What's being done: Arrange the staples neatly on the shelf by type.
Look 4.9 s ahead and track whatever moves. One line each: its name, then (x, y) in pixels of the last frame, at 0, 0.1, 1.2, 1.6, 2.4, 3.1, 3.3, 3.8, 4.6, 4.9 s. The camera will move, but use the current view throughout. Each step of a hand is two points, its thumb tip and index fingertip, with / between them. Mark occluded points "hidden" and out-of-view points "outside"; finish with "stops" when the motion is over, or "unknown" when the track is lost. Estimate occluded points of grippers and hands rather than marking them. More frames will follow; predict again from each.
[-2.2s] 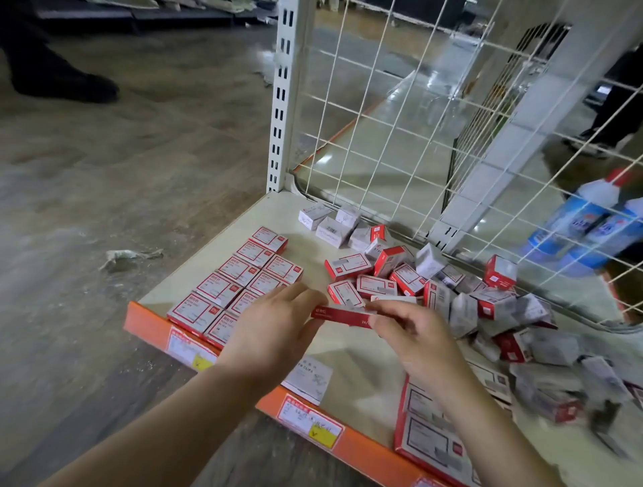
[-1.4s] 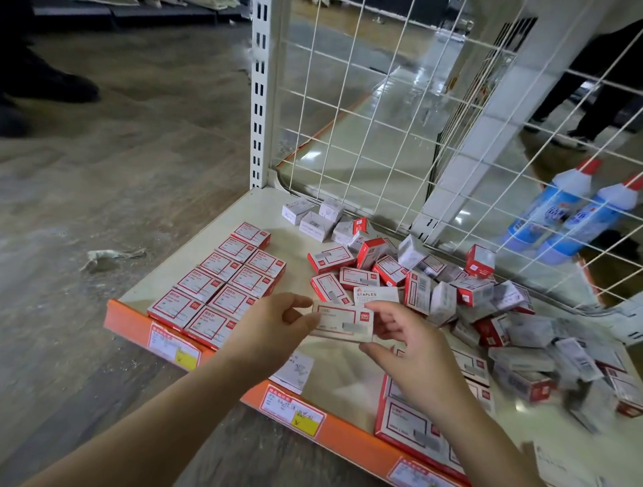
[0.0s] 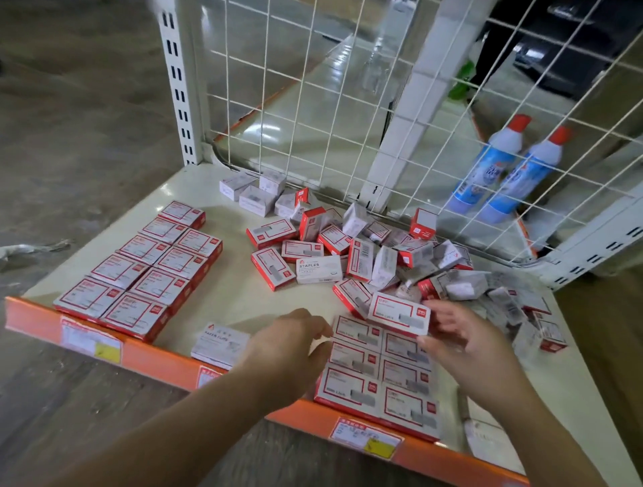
red and white staple box: (399, 313) (411, 323) (402, 311) (382, 298) (386, 299) (361, 305) (362, 305) (368, 308) stops
red and white staple box: (353, 296) (353, 296) (353, 296) (336, 293) (300, 283) stops
left hand: (336, 326)/(340, 318) (348, 332)/(352, 319) (359, 326)/(365, 312) (354, 328)/(362, 315) (352, 322)/(359, 302) (353, 316)/(355, 294) (353, 316)/(357, 295) (358, 314)/(360, 293) (359, 317)/(361, 294) (379, 324)/(383, 300)
right hand: (412, 338)/(416, 302) (423, 347)/(426, 311) (416, 324)/(418, 287) (395, 309)/(397, 276) (403, 312)/(396, 279) (377, 318)/(367, 291) (388, 318)/(381, 288) (400, 308)/(393, 285) (390, 310)/(372, 289) (417, 319)/(406, 301)

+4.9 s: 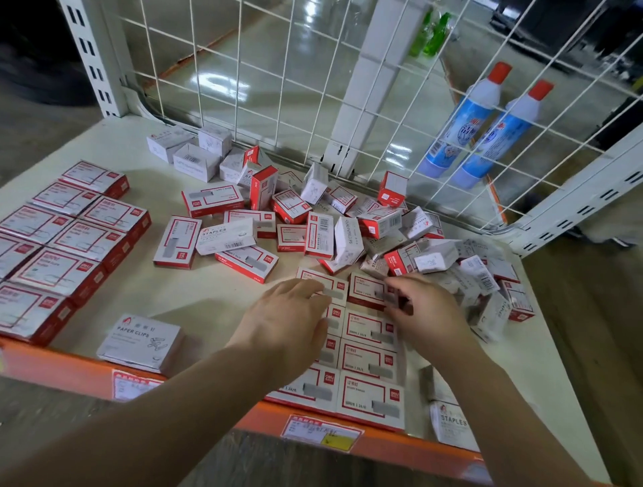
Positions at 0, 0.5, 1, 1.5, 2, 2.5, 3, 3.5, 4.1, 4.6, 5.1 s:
red and white staple box: (373, 291) (374, 288) (387, 281) (378, 297) (391, 294) (380, 301) (372, 301) (361, 304) stops
white paper clips box: (348, 240) (348, 240) (348, 240) (348, 240) (348, 240) (348, 240) (348, 240) (348, 240) (349, 236) (333, 269) (303, 284)
left hand: (338, 305)/(344, 277) (344, 302)/(346, 286) (348, 280)/(350, 255) (349, 297)/(350, 289) (346, 289)/(349, 262) (349, 301)/(356, 283) (350, 304)/(356, 283) (329, 291)/(339, 270) (306, 284)/(318, 265) (298, 260)/(299, 261) (274, 264)/(281, 293)
right hand: (382, 295)/(371, 276) (387, 301)/(383, 280) (396, 299)/(400, 273) (389, 310)/(390, 270) (403, 310)/(397, 281) (395, 310)/(387, 282) (382, 301)/(378, 283) (374, 278)/(374, 265) (349, 238)/(357, 249) (344, 271)/(346, 255) (318, 308)/(319, 289)

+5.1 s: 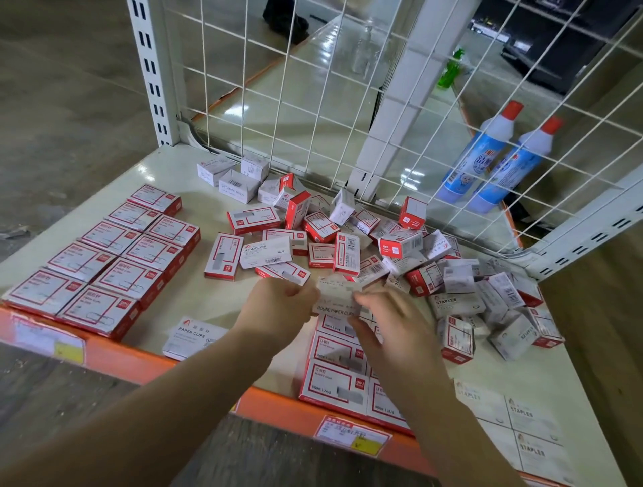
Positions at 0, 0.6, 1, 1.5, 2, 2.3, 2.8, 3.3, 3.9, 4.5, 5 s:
white paper clips box: (337, 297) (333, 300) (331, 304) (295, 300) (246, 321) (244, 322) (216, 365) (207, 377) (232, 371) stops
red and white staple box: (283, 272) (283, 272) (283, 272) (283, 272) (283, 272) (283, 272) (283, 272) (283, 272) (283, 272) (284, 273) (326, 288)
left hand: (311, 278)/(316, 304) (301, 298)/(316, 280) (304, 302)/(315, 286) (239, 290)/(248, 268) (203, 320)/(224, 299) (218, 325)/(238, 304) (218, 326)/(241, 307) (218, 326)/(243, 306) (254, 320)/(260, 315) (253, 306)/(255, 307) (281, 291)/(280, 264)
right hand: (351, 319)/(351, 302) (345, 319)/(348, 272) (345, 322)/(346, 278) (313, 316)/(318, 278) (279, 327)/(273, 290) (269, 305)/(262, 280) (249, 342)/(242, 316) (244, 350)/(237, 324) (305, 288)/(305, 275) (286, 280)/(301, 269) (338, 301)/(339, 261)

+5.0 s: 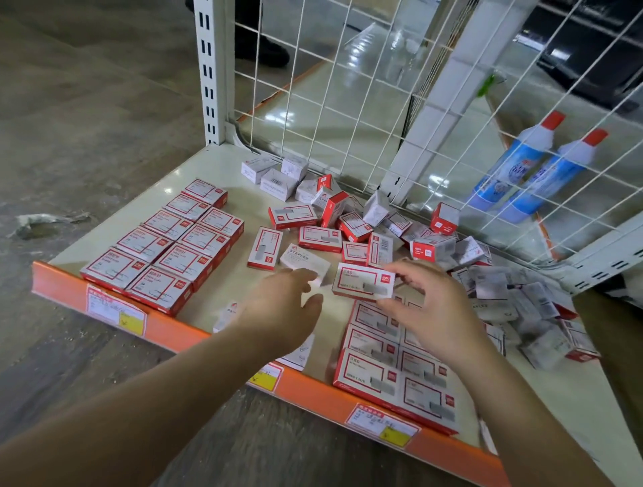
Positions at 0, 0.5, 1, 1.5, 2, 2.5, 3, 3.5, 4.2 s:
red and white staple box: (364, 282) (371, 302) (380, 311) (382, 328) (380, 334) (373, 344) stops
left hand: (322, 282)/(320, 258) (345, 302)/(344, 292) (355, 308)/(356, 298) (352, 314)/(358, 291) (367, 334)/(371, 299) (370, 345)/(378, 295) (370, 346)/(377, 301) (370, 346)/(378, 307) (373, 392)/(386, 310)
right hand: (375, 296)/(377, 258) (386, 318)/(385, 276) (394, 325)/(394, 285) (393, 342)/(393, 307) (391, 328)/(380, 310) (385, 336)/(373, 315) (386, 337)/(373, 318) (387, 338)/(373, 318) (404, 354)/(394, 320)

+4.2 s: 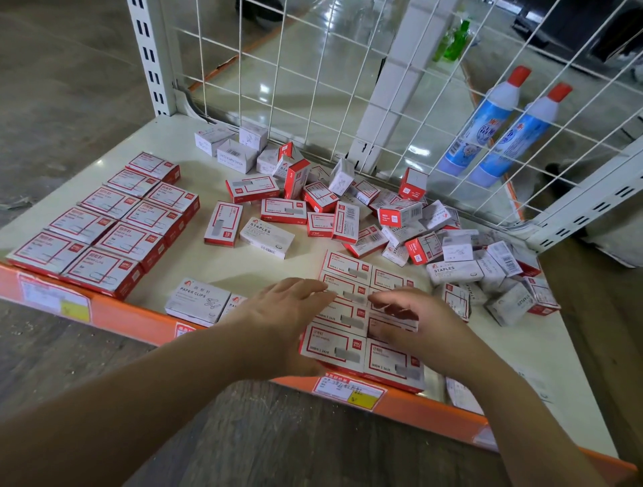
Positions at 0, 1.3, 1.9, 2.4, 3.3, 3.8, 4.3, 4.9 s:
red and white staple box with barcode: (347, 221) (347, 221) (347, 221) (347, 221) (348, 218) (332, 245) (308, 253) (306, 263)
left hand: (336, 360)/(349, 278) (336, 356)/(349, 279) (343, 357)/(356, 280) (325, 281)/(327, 258) (290, 250)/(297, 237) (284, 224)/(287, 209) (282, 235)/(286, 249) (279, 245)/(286, 248)
right hand: (368, 320)/(359, 287) (366, 369)/(364, 332) (370, 366)/(362, 327) (372, 296)/(360, 282) (336, 230)/(354, 238) (334, 266)/(340, 237) (310, 267)/(315, 227) (323, 262)/(316, 251)

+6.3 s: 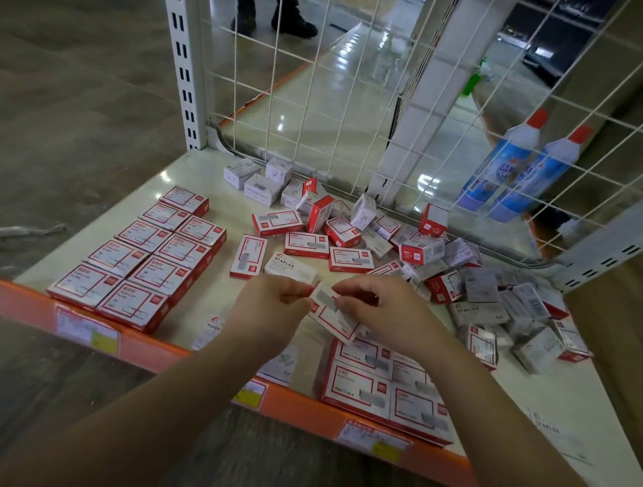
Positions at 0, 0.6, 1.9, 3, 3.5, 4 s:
red and white staple box with barcode: (335, 312) (338, 285) (332, 296) (382, 291) (414, 311) (411, 292)
left hand: (310, 290)/(315, 277) (324, 294)/(328, 286) (306, 285)/(306, 275) (334, 302)/(334, 283) (376, 311)/(376, 288) (376, 312)/(377, 295)
right hand: (333, 293)/(319, 285) (349, 277)/(346, 266) (342, 316)/(346, 283) (394, 310)/(394, 277) (425, 325)/(423, 295) (418, 300)/(423, 276)

